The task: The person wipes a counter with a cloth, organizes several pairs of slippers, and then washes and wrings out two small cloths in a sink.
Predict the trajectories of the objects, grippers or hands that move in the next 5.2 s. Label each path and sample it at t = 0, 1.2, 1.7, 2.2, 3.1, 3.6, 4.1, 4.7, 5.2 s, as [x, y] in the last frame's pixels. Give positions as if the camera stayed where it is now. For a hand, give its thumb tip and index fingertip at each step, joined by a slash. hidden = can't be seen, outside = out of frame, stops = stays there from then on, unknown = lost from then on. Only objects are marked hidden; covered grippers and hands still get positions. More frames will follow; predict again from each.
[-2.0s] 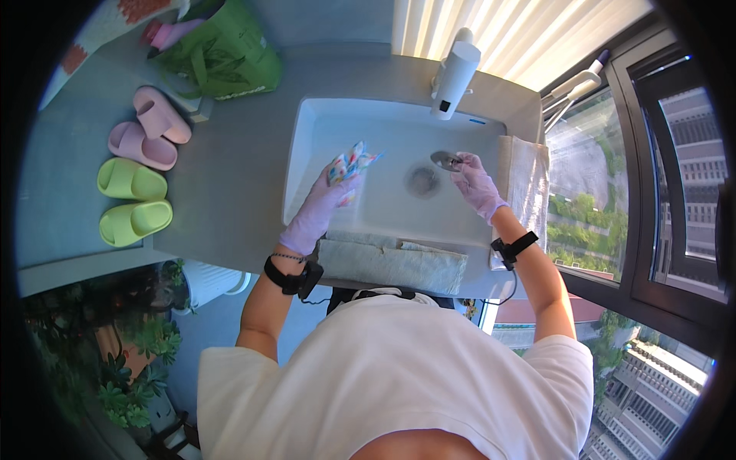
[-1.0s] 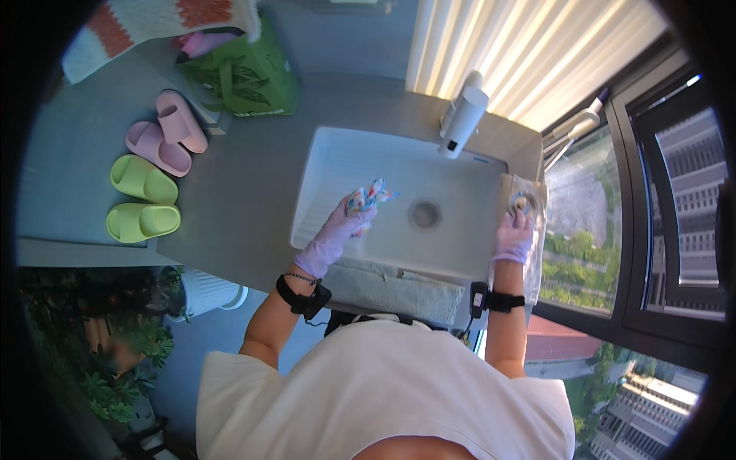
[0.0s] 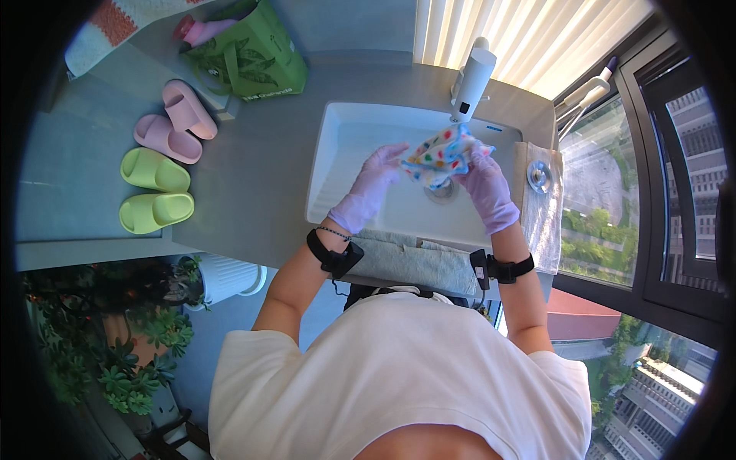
colorful polka-dot cloth: [443, 156] outside [477, 65] stops
lilac rubber glove: [490, 191] [650, 76] [510, 194] [470, 187] [448, 182] [456, 171] [467, 185] [368, 178] [455, 196]
lilac rubber glove: [368, 189] outside [357, 152] [373, 179] [398, 221] [419, 204] [435, 197] [363, 212] [388, 267]
left hand: [400, 171]/[408, 147] outside [403, 138]/[406, 138] [419, 162]/[424, 161] [437, 205]/[431, 202] [430, 178]/[419, 166] [448, 182]/[426, 161] [372, 180]/[371, 175] [439, 233]/[423, 191]
right hand: [471, 150]/[457, 147] [647, 31]/[628, 10] [490, 174]/[482, 159] [462, 150]/[429, 153] [441, 159]/[428, 154] [430, 146]/[422, 148] [446, 177]/[438, 176] [407, 261]/[397, 229] [456, 200]/[455, 191]

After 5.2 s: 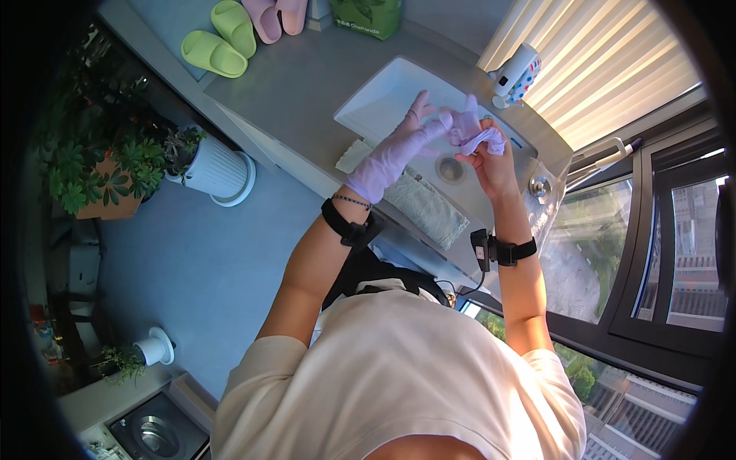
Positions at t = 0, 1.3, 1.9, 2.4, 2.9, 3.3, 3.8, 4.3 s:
lilac rubber glove: [474, 131] [467, 130] [407, 177] [423, 190] [434, 178] [444, 175] [462, 171] [469, 173]
lilac rubber glove: [397, 149] [380, 126] [423, 122] [446, 142] [453, 126] [489, 130] [463, 103] [465, 104]
left hand: [456, 131]/[454, 104] [417, 88]/[420, 92] [449, 113]/[452, 113] [465, 134]/[465, 139] [474, 137]/[464, 117] [473, 116]/[476, 111] [446, 77]/[447, 79] [447, 70]/[448, 70]
right hand: [473, 135]/[476, 127] [537, 160]/[530, 145] [421, 136]/[425, 139] [452, 154]/[462, 143] [471, 133]/[471, 127] [492, 129]/[489, 125] [499, 134]/[503, 137] [500, 138]/[504, 142]

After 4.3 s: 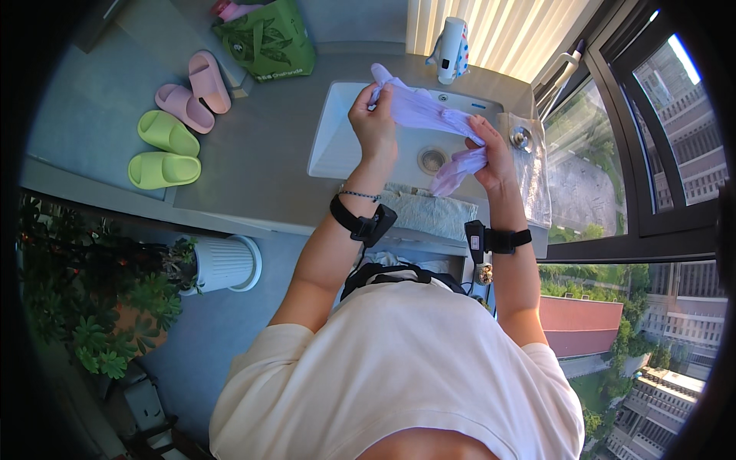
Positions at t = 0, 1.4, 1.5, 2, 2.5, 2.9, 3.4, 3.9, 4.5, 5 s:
lilac rubber glove: [458, 170] [455, 177] [461, 179] [435, 198] [480, 163] [472, 131] [527, 186] [528, 231] [517, 210] [493, 217]
lilac rubber glove: [422, 109] [446, 151] [450, 154] [419, 168] [373, 142] [408, 131] [482, 153] [518, 176] [533, 186] [533, 186]
left hand: [390, 86]/[389, 83] [444, 138]/[437, 122] [445, 135]/[443, 127] [404, 165]/[405, 163] [377, 136]/[376, 134] [400, 108]/[402, 106] [510, 131]/[512, 129] [534, 206]/[541, 194] [507, 188]/[515, 183] [501, 188]/[496, 180]
right hand: [469, 124]/[474, 125] [451, 129]/[447, 131] [453, 128]/[448, 130] [446, 208]/[437, 192] [495, 152]/[485, 151] [494, 120]/[488, 111] [564, 199]/[563, 193] [541, 249]/[548, 241] [532, 229]/[540, 222] [522, 241]/[513, 246]

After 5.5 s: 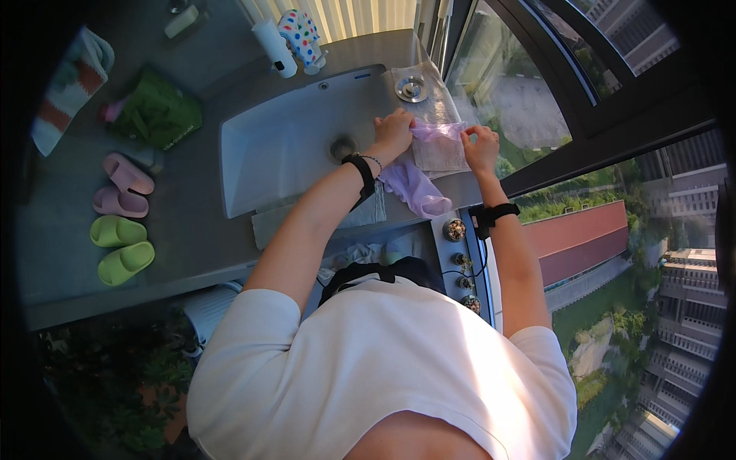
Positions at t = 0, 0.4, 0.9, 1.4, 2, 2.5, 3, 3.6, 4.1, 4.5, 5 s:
lilac rubber glove: [438, 132] [447, 119] [440, 146] [441, 146] [459, 153] [442, 147] stops
left hand: [411, 133]/[412, 124] [386, 111]/[388, 109] [392, 105]/[385, 93] [378, 114]/[375, 116] [430, 147]/[425, 143] [350, 122]/[346, 127] [310, 98]/[321, 101] [316, 91]/[319, 94] [326, 88]/[332, 92] [335, 93]/[334, 98] [308, 135]/[308, 126]
right hand: [467, 131]/[474, 131] [509, 107]/[510, 111] [492, 162]/[489, 162] [490, 162]/[498, 158] [497, 158]/[503, 153] [488, 128]/[492, 122] [358, 44]/[344, 53] [316, 92]/[311, 95] [324, 111]/[331, 110] [336, 76]/[343, 80] [329, 97]/[337, 100]

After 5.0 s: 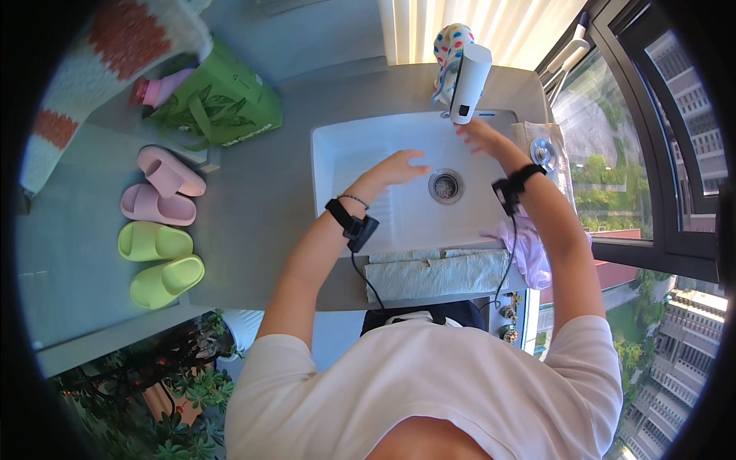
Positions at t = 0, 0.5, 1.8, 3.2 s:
colorful polka-dot cloth: [450, 52] [450, 52] [382, 185] [455, 80]
left hand: [430, 172]/[422, 156] [424, 199]/[428, 184] [357, 167]/[400, 132] [421, 193]/[447, 193]
right hand: [455, 131]/[456, 133] [448, 197]/[445, 185] [427, 138]/[369, 109] [448, 48]/[442, 44]

